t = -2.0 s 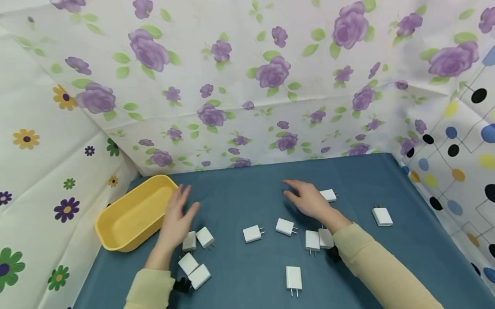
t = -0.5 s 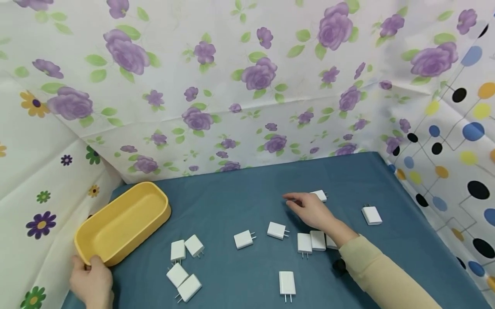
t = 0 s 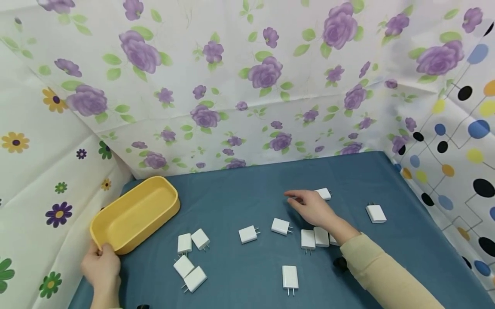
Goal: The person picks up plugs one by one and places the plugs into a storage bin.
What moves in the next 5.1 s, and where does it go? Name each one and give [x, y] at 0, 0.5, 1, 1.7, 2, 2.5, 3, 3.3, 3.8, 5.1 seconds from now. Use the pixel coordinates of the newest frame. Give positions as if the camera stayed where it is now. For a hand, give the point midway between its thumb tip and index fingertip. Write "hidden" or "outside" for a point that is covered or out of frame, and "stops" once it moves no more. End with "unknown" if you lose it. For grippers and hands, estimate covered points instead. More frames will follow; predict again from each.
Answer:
yellow plastic storage bin: [135, 215] [142, 212] [147, 211] [179, 203] [195, 199] [219, 194] [234, 192] [240, 191] [258, 193] [265, 193]
left hand: [110, 242] [106, 234] [110, 231] [142, 216] [158, 211] [183, 202] [197, 199] [204, 196] [219, 196] [226, 193]
right hand: [282, 196] [287, 195] [285, 196] [281, 197] [279, 197] [283, 198] [295, 195] [305, 189] [323, 180] [315, 194]

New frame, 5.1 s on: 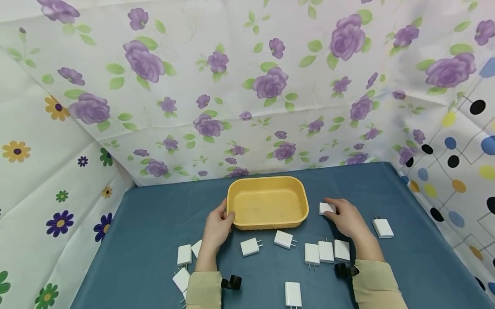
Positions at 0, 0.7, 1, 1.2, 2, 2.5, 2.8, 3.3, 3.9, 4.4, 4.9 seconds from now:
white plug: [327, 209] [329, 209] [330, 209] [331, 210] [307, 194] [261, 203] [252, 208] [245, 208] [247, 205] [243, 202] [242, 202]
right hand: [319, 205] [323, 206] [323, 206] [324, 206] [300, 187] [255, 200] [245, 203] [240, 206] [242, 204] [243, 198] [239, 198]

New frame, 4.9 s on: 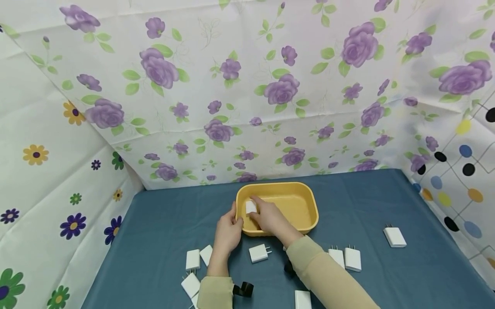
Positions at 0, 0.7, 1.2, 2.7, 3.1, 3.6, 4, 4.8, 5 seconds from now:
white plug: [395, 237] [395, 237] [395, 237] [395, 237] [395, 237] [395, 237] [388, 234] [376, 230] [376, 230]
right hand: [247, 203] [243, 205] [244, 203] [310, 195] [354, 199] [374, 227] unknown

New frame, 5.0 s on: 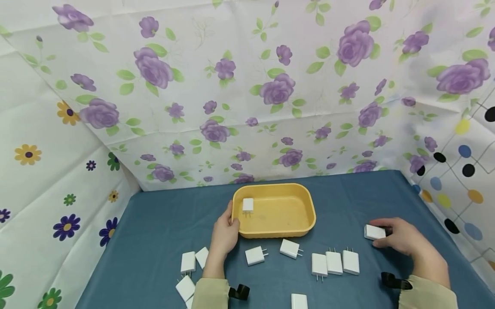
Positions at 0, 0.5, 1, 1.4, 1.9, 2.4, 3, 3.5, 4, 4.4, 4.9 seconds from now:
white plug: [374, 232] [374, 226] [365, 214] [288, 204] [268, 205] [264, 205] [259, 205] stops
right hand: [364, 230] [362, 224] [352, 210] [281, 200] [262, 201] [261, 203] [256, 207] [255, 208] [255, 208] [256, 206] [260, 198]

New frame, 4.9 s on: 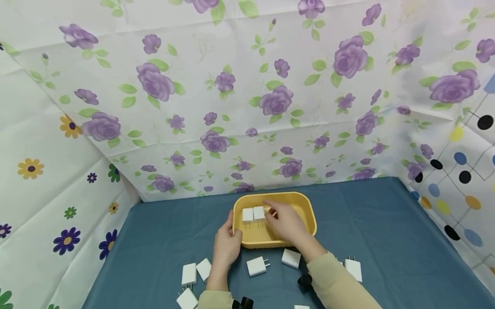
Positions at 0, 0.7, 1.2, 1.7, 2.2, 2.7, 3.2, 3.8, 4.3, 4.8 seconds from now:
white plug: [353, 270] [353, 270] [353, 270] [353, 266] [351, 258] [350, 254] [349, 251] [346, 247] [346, 247] [347, 242]
right hand: [261, 206] [321, 215] [339, 244] [337, 248] [338, 250] [338, 248] [339, 247] [337, 247] [337, 246] [337, 241]

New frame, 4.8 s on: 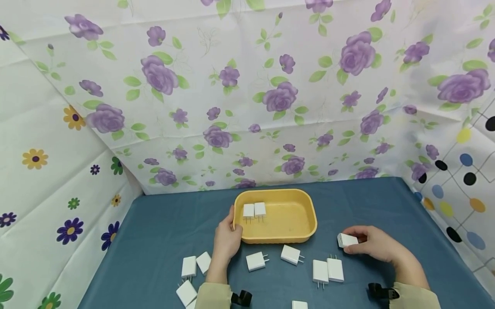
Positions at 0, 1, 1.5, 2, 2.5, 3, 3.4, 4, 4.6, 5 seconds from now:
white plug: [347, 241] [351, 232] [341, 215] [324, 212] [285, 207] [276, 210] [276, 210] [275, 210] stops
right hand: [337, 239] [340, 224] [331, 207] [317, 202] [280, 201] [270, 206] stops

